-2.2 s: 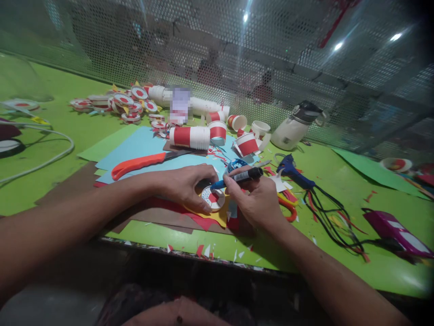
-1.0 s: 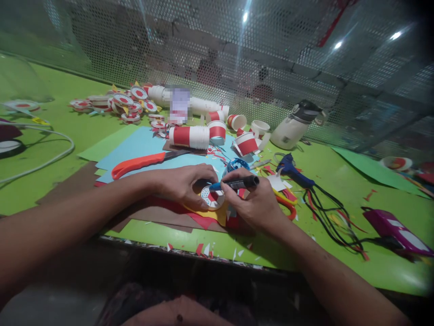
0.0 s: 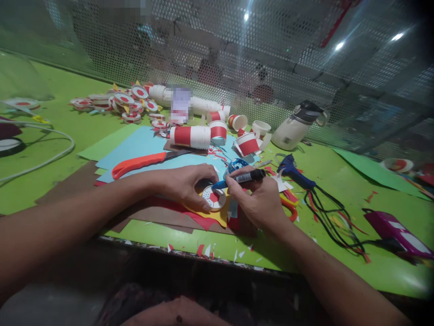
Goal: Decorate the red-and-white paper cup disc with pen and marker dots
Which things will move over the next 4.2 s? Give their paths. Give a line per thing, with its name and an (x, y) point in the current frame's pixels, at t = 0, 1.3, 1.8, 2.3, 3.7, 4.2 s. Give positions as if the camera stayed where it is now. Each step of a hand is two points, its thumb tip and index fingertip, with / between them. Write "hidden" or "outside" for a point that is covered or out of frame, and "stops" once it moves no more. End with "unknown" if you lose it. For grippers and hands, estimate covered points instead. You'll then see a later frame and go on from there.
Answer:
black marker with blue tip: (239, 179) (247, 176) (241, 179) (239, 179) (245, 178) (287, 151)
right hand: (227, 178)/(228, 184) (234, 173)/(238, 184) (227, 175)/(231, 186) (226, 177)/(231, 189) (229, 174)/(234, 181) (275, 141)/(279, 149)

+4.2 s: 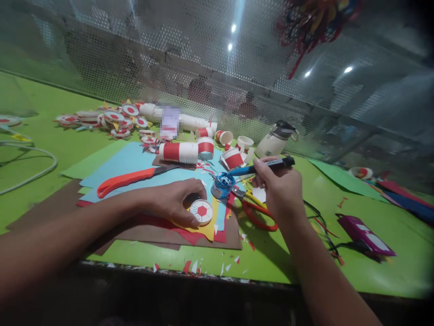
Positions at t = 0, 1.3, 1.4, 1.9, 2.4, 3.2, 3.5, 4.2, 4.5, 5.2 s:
black marker with blue tip: (263, 167) (249, 174) (254, 172) (250, 169) (235, 174) (250, 177) (226, 191) (221, 191) stops
left hand: (198, 225)/(203, 202) (203, 182)/(198, 188) (200, 176)/(194, 182) (187, 195)/(201, 184) (201, 226)/(212, 208) (200, 226)/(208, 208) (201, 227)/(203, 209) stops
right hand: (253, 158)/(257, 164) (241, 168)/(243, 174) (246, 164)/(248, 170) (241, 159)/(246, 179) (227, 170)/(239, 180) (246, 169)/(243, 178) (218, 193)/(219, 195) (212, 190)/(215, 195) (211, 190)/(215, 195) (212, 191)/(219, 207)

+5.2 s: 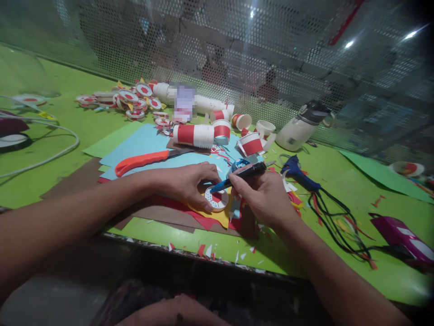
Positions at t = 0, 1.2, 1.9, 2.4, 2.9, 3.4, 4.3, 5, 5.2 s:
black marker with blue tip: (239, 177) (240, 176) (237, 183) (251, 174) (243, 178) (241, 177) (238, 177) (249, 176) (253, 178)
right hand: (229, 177)/(237, 194) (231, 176)/(233, 185) (223, 184)/(227, 188) (240, 170)/(243, 180) (232, 175)/(234, 185) (230, 175)/(235, 186) (225, 175)/(231, 183) (237, 170)/(243, 182) (242, 170)/(248, 182)

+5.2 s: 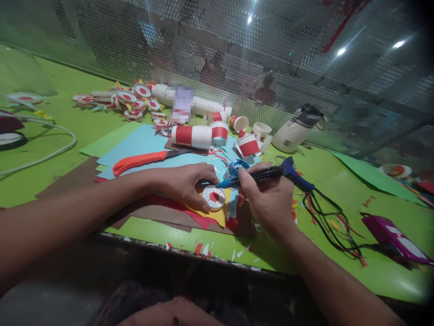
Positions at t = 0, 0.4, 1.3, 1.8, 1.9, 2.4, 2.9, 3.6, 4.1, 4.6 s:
black marker with blue tip: (250, 177) (242, 180) (238, 182) (234, 183) (235, 182) (236, 182) (241, 179) (239, 179) stops
right hand: (239, 170)/(245, 181) (230, 175)/(232, 185) (226, 177)/(229, 186) (219, 184)/(221, 188) (220, 182)/(223, 187) (223, 177)/(229, 189) (229, 174)/(232, 188) (226, 175)/(230, 189) (226, 176)/(231, 189) (224, 175)/(237, 196)

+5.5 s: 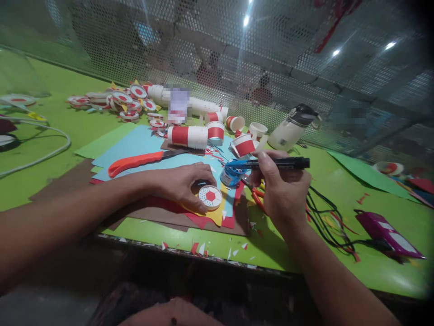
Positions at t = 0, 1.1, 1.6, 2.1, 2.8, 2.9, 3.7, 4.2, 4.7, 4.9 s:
black marker with blue tip: (267, 164) (249, 157) (243, 156) (250, 154) (288, 144) (285, 145) (253, 168) (244, 176) (237, 180) (234, 182)
left hand: (207, 212)/(213, 192) (198, 224)/(216, 187) (201, 221)/(217, 193) (201, 219)/(213, 193) (202, 221)/(209, 192) (201, 220)/(211, 191) (204, 214)/(211, 191) (203, 218)/(215, 188) (204, 210)/(213, 194) (203, 210)/(212, 195)
right hand: (257, 153)/(255, 158) (240, 156)/(241, 169) (235, 157)/(244, 169) (239, 154)/(242, 166) (285, 134)/(270, 146) (286, 134)/(269, 145) (242, 162)/(245, 170) (227, 175)/(230, 179) (220, 177)/(223, 184) (218, 179)/(221, 185)

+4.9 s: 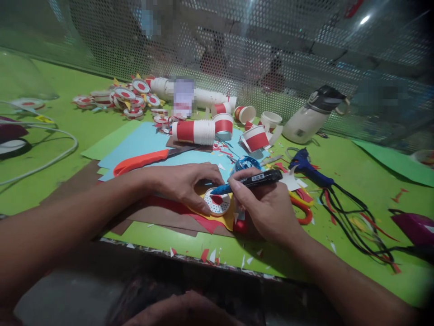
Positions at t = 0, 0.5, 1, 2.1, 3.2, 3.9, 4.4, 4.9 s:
right hand: (229, 180)/(231, 186) (225, 183)/(226, 185) (224, 184)/(226, 185) (225, 180)/(229, 185) (222, 182)/(223, 186) (219, 184)/(223, 194) (229, 177)/(233, 187) (225, 180)/(230, 193)

